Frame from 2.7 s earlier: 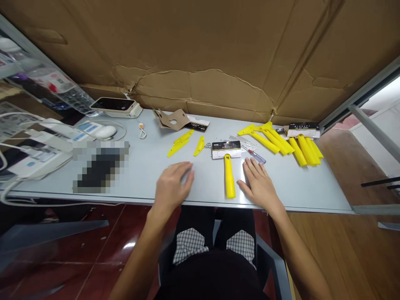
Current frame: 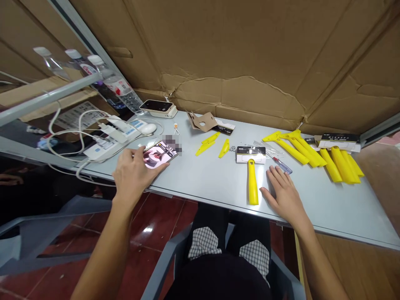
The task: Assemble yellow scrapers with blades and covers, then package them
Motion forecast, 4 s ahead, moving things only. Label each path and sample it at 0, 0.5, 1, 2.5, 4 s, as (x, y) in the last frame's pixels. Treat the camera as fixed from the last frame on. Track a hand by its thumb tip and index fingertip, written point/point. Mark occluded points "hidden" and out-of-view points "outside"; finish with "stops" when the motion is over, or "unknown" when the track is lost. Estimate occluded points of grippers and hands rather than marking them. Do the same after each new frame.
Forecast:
left hand: (165, 161)/(147, 148) (161, 167)/(149, 157) (156, 167)/(144, 149) (161, 164)/(146, 153) (155, 169)/(143, 156)

